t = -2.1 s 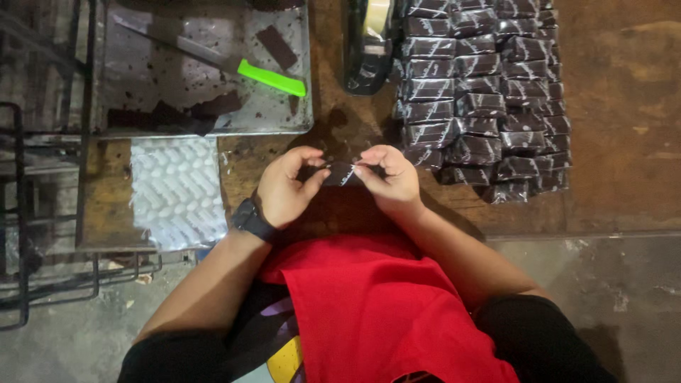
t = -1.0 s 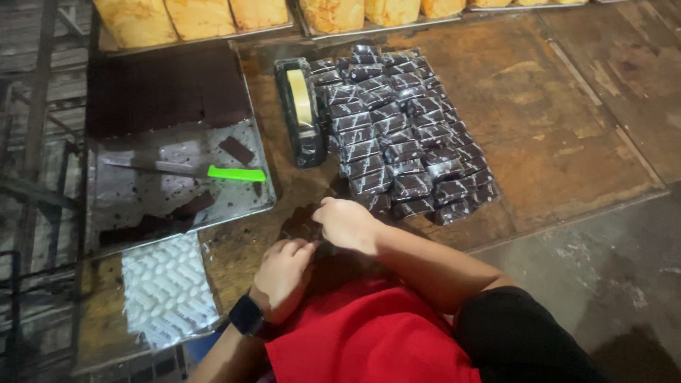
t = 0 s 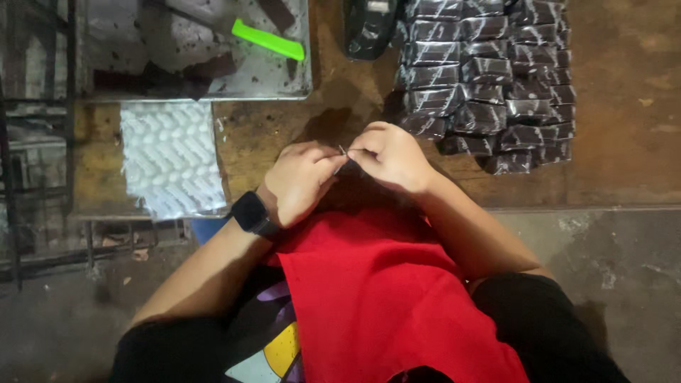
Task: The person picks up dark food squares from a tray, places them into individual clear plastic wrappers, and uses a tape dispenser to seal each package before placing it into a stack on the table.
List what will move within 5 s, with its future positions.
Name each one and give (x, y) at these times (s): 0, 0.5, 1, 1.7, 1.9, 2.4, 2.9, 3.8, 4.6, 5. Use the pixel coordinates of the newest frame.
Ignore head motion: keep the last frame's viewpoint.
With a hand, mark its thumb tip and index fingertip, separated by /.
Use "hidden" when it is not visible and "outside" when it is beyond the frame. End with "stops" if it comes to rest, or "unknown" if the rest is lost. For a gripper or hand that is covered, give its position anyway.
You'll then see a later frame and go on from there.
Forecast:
dark brownie in clear printed wrapper: (346, 166) (347, 167) (334, 106) (371, 130) (368, 117) (378, 125) (358, 132) (293, 81) (328, 113) (337, 125)
left hand: (334, 179)/(345, 160) (329, 172)/(344, 155) (345, 114)/(341, 99) (374, 155)/(361, 82) (362, 152)/(353, 101) (371, 164)/(384, 145) (351, 154)/(360, 138) (303, 97)/(281, 63) (337, 128)/(331, 86) (345, 142)/(334, 99)
right hand: (355, 156)/(355, 154) (355, 178)/(352, 167) (353, 139)/(360, 136) (376, 99)/(387, 95) (405, 106)/(412, 87) (385, 168)/(395, 140) (379, 133)/(371, 135) outside (342, 90)/(339, 79) (359, 104)/(368, 78)

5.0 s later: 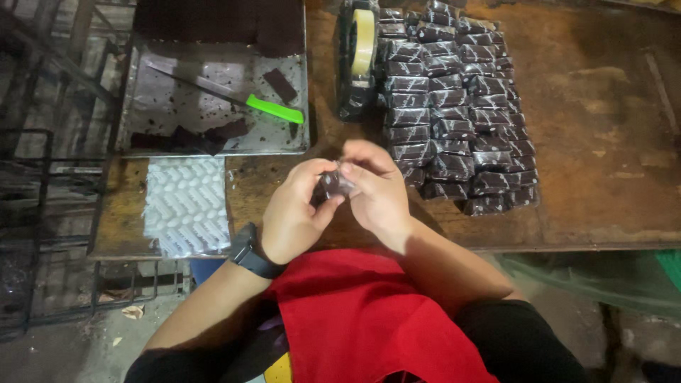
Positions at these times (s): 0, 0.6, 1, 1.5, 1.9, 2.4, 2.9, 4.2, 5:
dark brownie in clear printed wrapper: (333, 185) (328, 171) (349, 170) (340, 180) (341, 185) (338, 188) (337, 189) (316, 194) (318, 196)
left hand: (340, 198)/(331, 166) (336, 190)/(310, 137) (338, 193)/(314, 143) (337, 205)/(330, 176) (343, 213)/(338, 187) (337, 214)/(336, 193) (341, 208)/(341, 195) (317, 205)/(313, 199) (315, 199)/(312, 187)
right hand: (350, 170)/(355, 151) (332, 206)/(340, 155) (347, 192)/(362, 135) (349, 207)/(354, 173) (344, 207)/(346, 180) (347, 212)/(349, 189) (346, 197)/(348, 192) (325, 206)/(321, 191) (324, 200)/(324, 192)

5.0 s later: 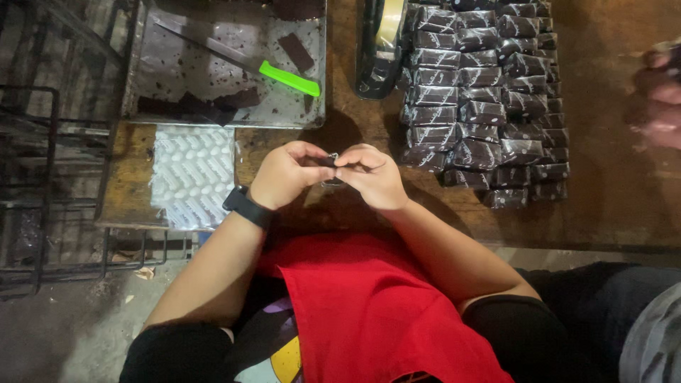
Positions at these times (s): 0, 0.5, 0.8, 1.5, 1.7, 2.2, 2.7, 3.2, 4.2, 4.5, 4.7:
left hand: (329, 173)/(326, 160) (331, 173)/(333, 165) (333, 174)/(328, 153) (333, 188)/(328, 161) (335, 187)/(322, 155) (335, 190)/(331, 168) (332, 185)/(328, 174) (332, 177)/(320, 167) (335, 186)/(339, 174) (335, 195)/(337, 173) (334, 188)/(332, 168)
right hand: (339, 174)/(339, 166) (341, 173)/(341, 168) (344, 169)/(343, 166) (343, 175)/(328, 160) (350, 178)/(344, 156) (347, 183)/(349, 164) (343, 181)/(339, 169) (343, 177)/(344, 175) (349, 174)/(346, 173) (365, 156)/(354, 159) (407, 64)/(413, 48)

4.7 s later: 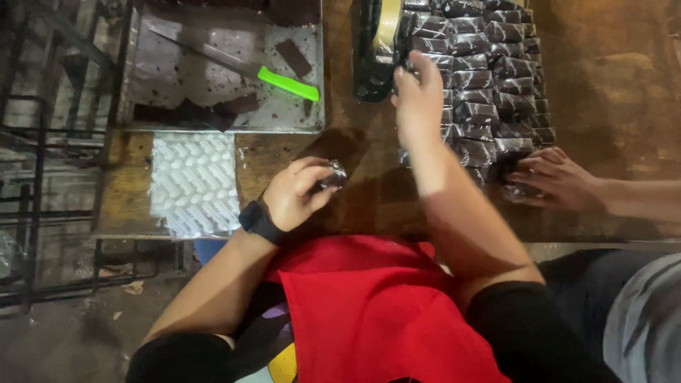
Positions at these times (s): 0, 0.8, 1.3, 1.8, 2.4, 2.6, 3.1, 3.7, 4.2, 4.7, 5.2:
dark brownie in clear printed wrapper: (331, 176) (320, 163) (327, 186) (331, 188) (336, 198) (337, 201) (346, 204) (352, 180) (388, 192) (418, 178) (414, 179)
wrapped dark brownie: (424, 160) (424, 160) (424, 160) (424, 160) (424, 160) (424, 160) (424, 160) (434, 171) (440, 177) (454, 184) (454, 184)
small strip of clear tape: hidden (356, 99) (328, 171) hidden hidden hidden hidden hidden hidden hidden hidden
left hand: (332, 192)/(330, 172) (318, 163)/(313, 150) (329, 186)/(323, 170) (334, 193)/(331, 168) (334, 214)/(334, 190) (338, 216)/(331, 187) (348, 219)/(324, 181) (340, 199)/(333, 154) (373, 205)/(388, 183) (406, 204)/(408, 165) (206, 204)/(198, 201)
right hand: (399, 71)/(405, 55) (365, 105)/(360, 103) (336, 165)/(335, 162) (334, 180)/(337, 165) (343, 190)/(348, 155) (340, 187)/(346, 152) (362, 187)/(355, 161) (352, 197)/(355, 151) (431, 189)/(448, 151) (490, 173)/(501, 154) (384, 221)/(379, 205)

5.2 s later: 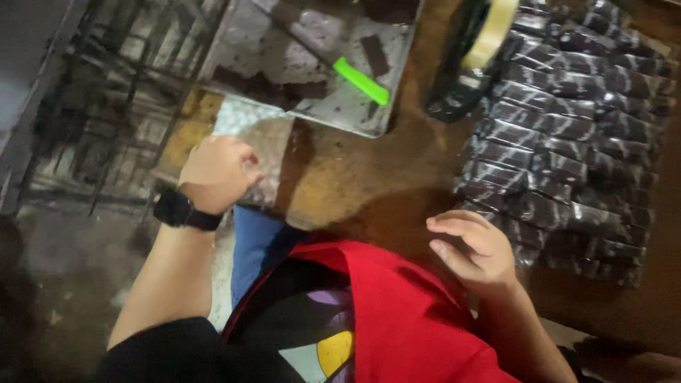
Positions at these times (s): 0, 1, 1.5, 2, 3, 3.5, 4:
clear printed plastic wrapper sheet: hidden (252, 144) (257, 140) (391, 168) (388, 176) (385, 171) (385, 171)
left hand: (262, 170)/(256, 165) (266, 177)/(262, 171) (219, 117)/(220, 115) (385, 214)/(393, 203) (382, 223)/(393, 176) (350, 20)/outside (389, 10)/outside
right hand: (433, 243)/(433, 225) (424, 234)/(418, 218) (427, 232)/(420, 221) (456, 225)/(450, 215) (392, 235)/(391, 218) (402, 233)/(403, 217) (400, 230)/(403, 213)

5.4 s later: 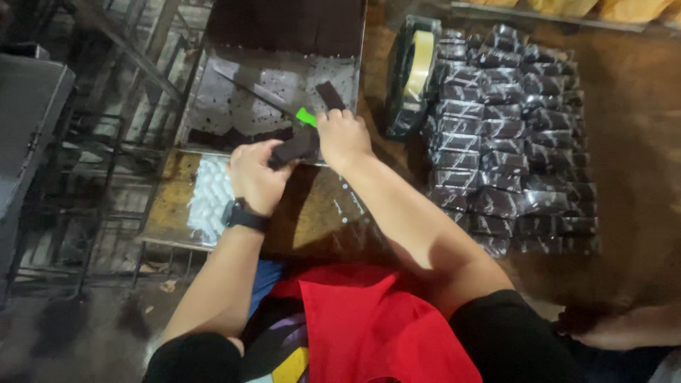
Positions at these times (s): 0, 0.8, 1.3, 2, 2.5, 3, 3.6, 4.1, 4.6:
knife with green handle: (297, 112) (381, 208) (385, 213) (384, 211) (365, 169) (301, 124) stops
clear printed plastic wrapper sheet: (349, 207) (349, 207) (349, 207) (349, 207) (349, 207) (351, 211) (370, 226) (361, 232) (354, 264)
dark brownie piece: (291, 148) (309, 149) (308, 149) (307, 150) (297, 143) (275, 185) (360, 216) (346, 202) (284, 183)
left hand: (293, 163)/(281, 148) (315, 160)/(309, 136) (313, 159)/(305, 142) (314, 161)/(305, 144) (299, 159)/(293, 134) (270, 191)/(271, 170) (360, 230)/(358, 204) (350, 217)/(342, 189) (288, 198)/(273, 173)
right hand: (326, 130)/(323, 118) (404, 262)/(396, 227) (410, 270)/(399, 235) (410, 273)/(394, 235) (390, 226)/(375, 186) (369, 227)/(361, 206) (388, 266)/(382, 259) (379, 266)/(377, 243) (383, 244)/(380, 246)

